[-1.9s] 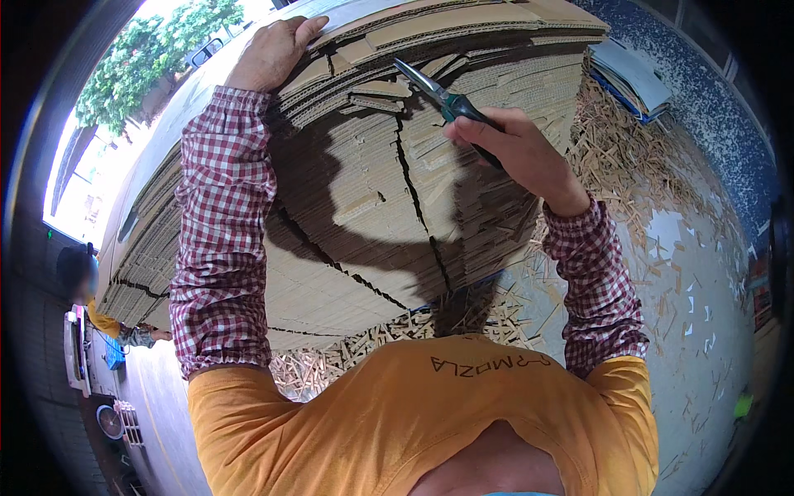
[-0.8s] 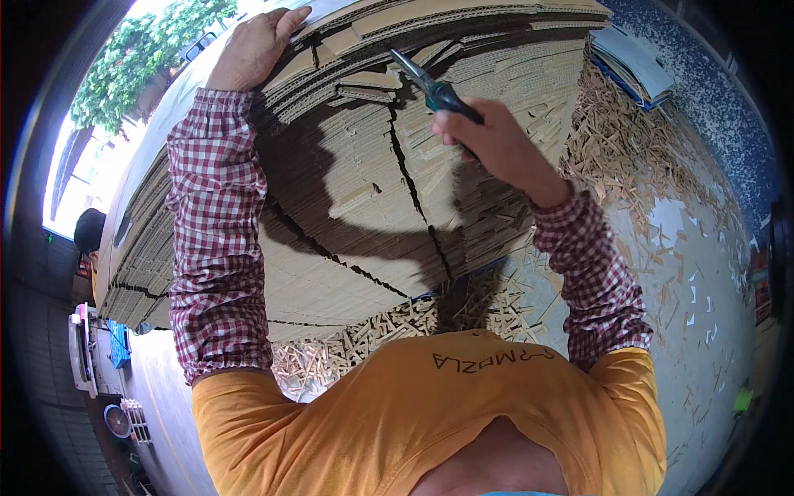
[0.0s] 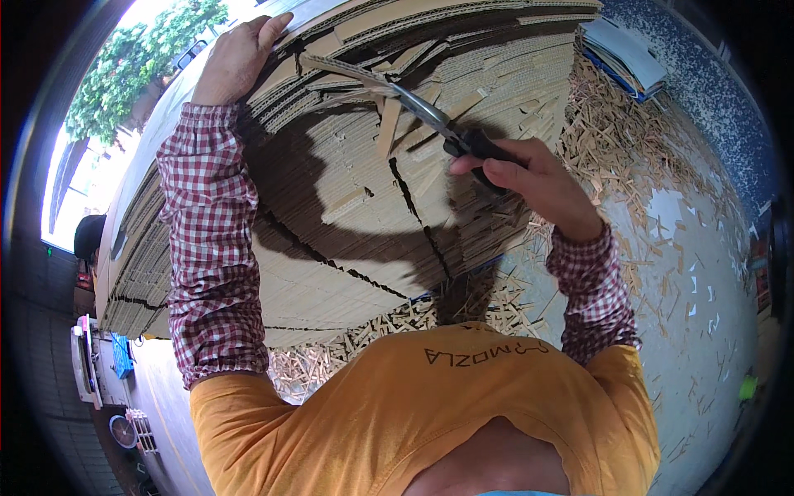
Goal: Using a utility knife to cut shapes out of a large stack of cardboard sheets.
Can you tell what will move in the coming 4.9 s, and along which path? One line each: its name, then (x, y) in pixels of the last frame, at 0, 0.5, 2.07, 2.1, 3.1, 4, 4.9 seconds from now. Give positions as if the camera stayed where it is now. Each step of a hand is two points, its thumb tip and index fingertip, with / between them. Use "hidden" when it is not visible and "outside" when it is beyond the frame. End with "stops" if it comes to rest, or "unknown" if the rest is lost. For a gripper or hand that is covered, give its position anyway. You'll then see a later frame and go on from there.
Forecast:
green-handled long-nose pliers: (457, 139) (439, 100) (447, 283) (448, 291) (443, 152) (463, 293) (406, 219)
long bent cardboard strip: hidden hidden hidden hidden (351, 74) (312, 189) hidden
left hand: (283, 19)/(280, 19) (291, 18)/(288, 22) (348, 37)/(344, 15) (349, 35)/(343, 13) (338, 77)/(340, 51) (364, 209)/(366, 206) (421, 228)/(412, 190)
right hand: (481, 170)/(463, 172) (443, 116)/(445, 135) (455, 270)/(458, 260) (456, 284)/(458, 275) (446, 173)/(465, 195) (480, 312)/(462, 298) (415, 232)/(413, 225)

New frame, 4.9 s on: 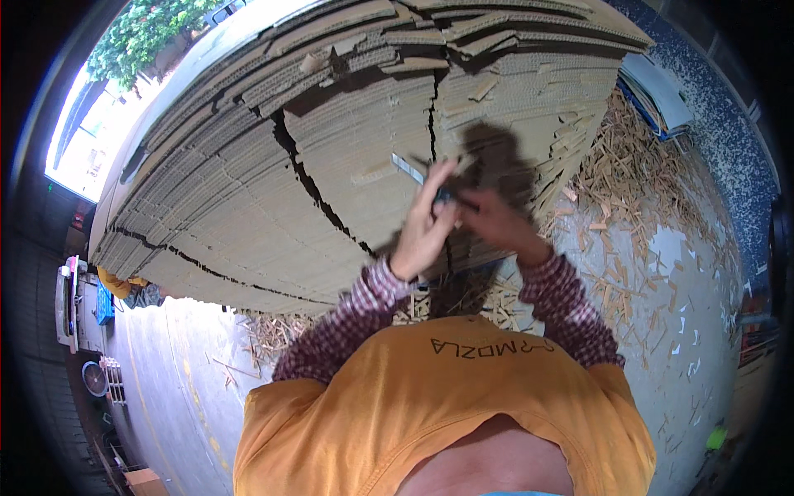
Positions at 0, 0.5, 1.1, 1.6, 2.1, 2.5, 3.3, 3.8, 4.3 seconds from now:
green-handled long-nose pliers: (439, 195) (442, 191) (427, 128) (429, 170) (430, 207) (441, 109) (446, 133) (402, 240) (442, 107)
left hand: (454, 206)/(451, 167) (458, 192)/(461, 170) (443, 144)/(442, 125) (434, 185)/(424, 144) (448, 213)/(448, 183) (374, 123)/(350, 85) (303, 10)/(292, 5) (298, 22)/(285, 16) (303, 19)/(289, 15)
right hand: (446, 209)/(442, 204) (445, 207)/(439, 208) (422, 157)/(425, 162) (442, 192)/(440, 196) (433, 224)/(428, 214) (445, 124)/(438, 140) (456, 155)/(445, 166) (427, 223)/(416, 230) (440, 120)/(433, 142)

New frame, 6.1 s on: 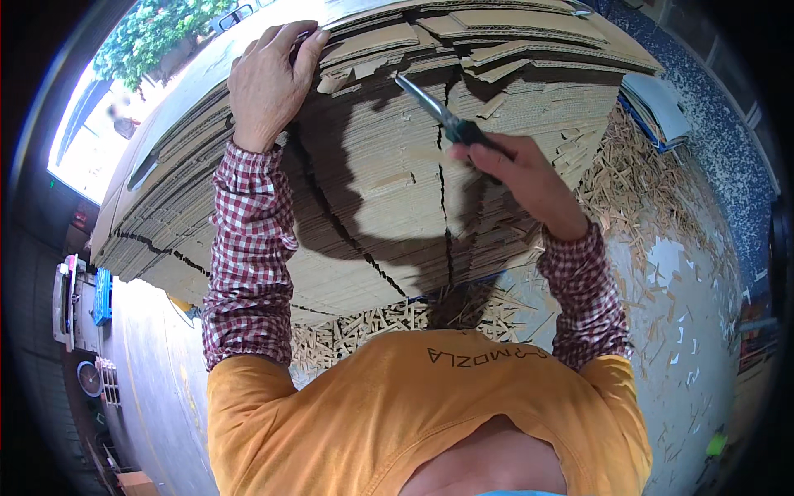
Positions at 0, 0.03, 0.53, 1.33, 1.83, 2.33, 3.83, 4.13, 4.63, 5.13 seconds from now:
green-handled long-nose pliers: (457, 128) (458, 124) (429, 141) (516, 17) (492, 22) (487, 19) (479, 15) (476, 18) (486, 20) (500, 25)
narrow cardboard offcut: hidden hidden hidden hidden hidden hidden hidden (296, 136) (314, 136) (344, 211)
left hand: (324, 37)/(312, 28) (325, 37)/(313, 28) (311, 32)/(309, 27) (382, 74)/(372, 62) (374, 41)/(356, 51) (385, 56)/(369, 48) (369, 74)/(351, 57) (374, 65)/(365, 58) (375, 75)/(357, 63) (328, 164)/(313, 164)
right hand: (467, 161)/(456, 166) (470, 149)/(459, 156) (426, 166)/(430, 178) (495, 38)/(499, 27) (472, 15)/(482, 11) (473, 18)/(483, 8) (459, 31)/(476, 20) (464, 29)/(485, 15) (475, 30)/(493, 17) (485, 28)/(497, 14)

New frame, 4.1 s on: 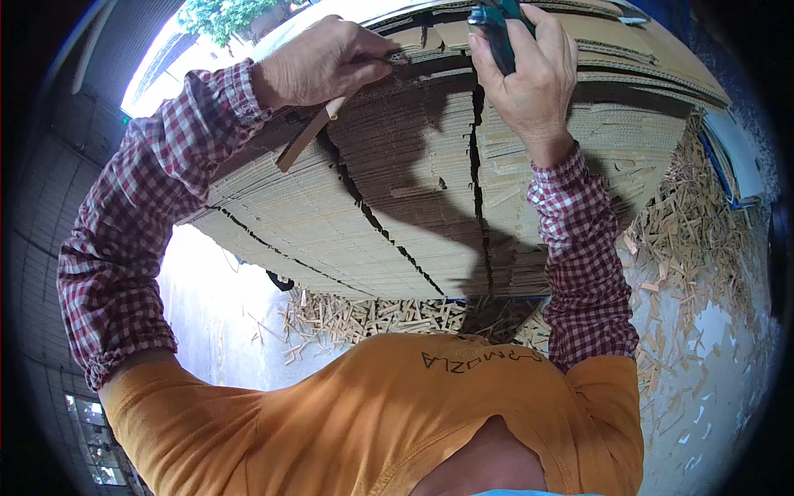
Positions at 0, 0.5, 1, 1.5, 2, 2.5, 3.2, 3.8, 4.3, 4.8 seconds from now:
green-handled long-nose pliers: (491, 20) (498, 22) (512, 28) (548, 203) (511, 262) (552, 304) (548, 229) (552, 250) (538, 277) (559, 229)
narrow cardboard offcut: (310, 134) (331, 133) (354, 205) hidden hidden hidden hidden hidden hidden hidden
left hand: (388, 70)/(385, 61) (397, 78)/(379, 65) (342, 161)/(334, 158) (376, 184)/(378, 188) (413, 176)/(427, 189) (499, 191)/(483, 160) (545, 249)/(548, 229) (515, 245)/(512, 223) (512, 270)/(513, 251) (569, 278)/(554, 246)
right hand: (477, 33)/(502, 17) (487, 34)/(507, 19) (494, 31)/(509, 15) (535, 224)/(535, 210) (506, 277)/(502, 276) (547, 311)/(539, 310) (543, 244)/(542, 237) (548, 265)/(547, 271) (541, 296)/(537, 299) (559, 238)/(554, 246)

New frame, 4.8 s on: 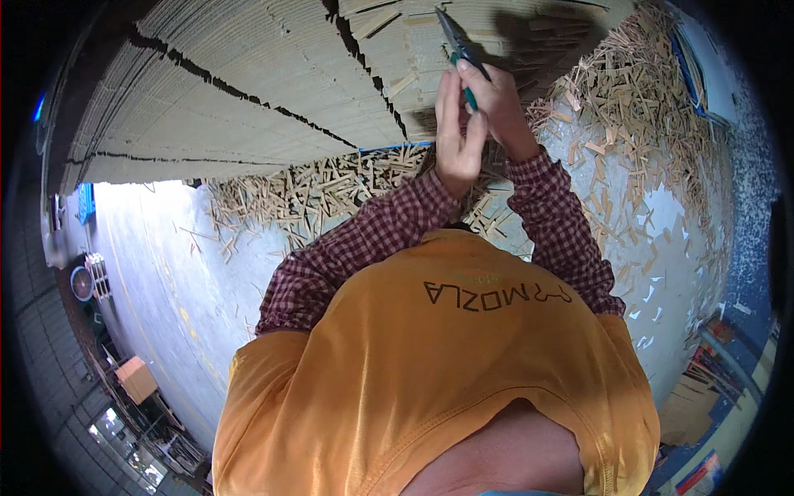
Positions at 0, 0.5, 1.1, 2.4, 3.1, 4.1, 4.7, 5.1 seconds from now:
green-handled long-nose pliers: (460, 56) (472, 54) (570, 81) (559, 58) (580, 91) (572, 33) (570, 20) (575, 83)
left hand: (479, 116)/(454, 76) (404, 181)/(413, 176) (529, 55)/(525, 23) (511, 64)/(489, 32) (582, 99)/(585, 80) unknown
right hand: (461, 67)/(458, 78) (469, 74)/(470, 90) (562, 98)/(555, 99) (568, 75)/(551, 79) (577, 87)/(567, 92) (576, 48)/(561, 57) (566, 41)/(555, 59) (579, 103)/(567, 107)

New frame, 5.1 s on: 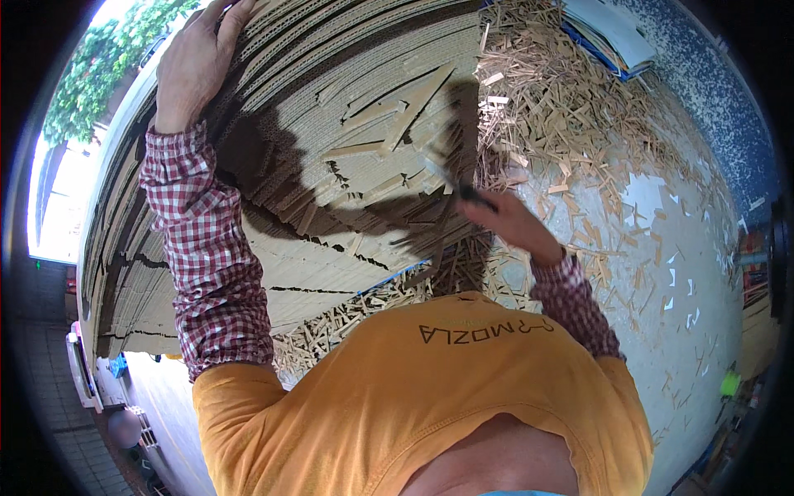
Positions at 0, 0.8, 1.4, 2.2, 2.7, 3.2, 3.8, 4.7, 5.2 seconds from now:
green-handled long-nose pliers: (463, 191) (448, 160) (451, 259) (479, 228) (437, 94) (424, 102) (447, 137) (446, 91) (482, 187)
left hand: outside (238, 9)/outside (237, 10)/(230, 1) (238, 13)/(228, 6) stops
right hand: (469, 211)/(470, 212) (453, 187)/(451, 188) (458, 263)/(453, 253) (482, 235)/(484, 244) (440, 109)/(436, 130) (423, 116)/(420, 134) (463, 163)/(459, 162) (447, 107)/(444, 126) (479, 204)/(480, 204)

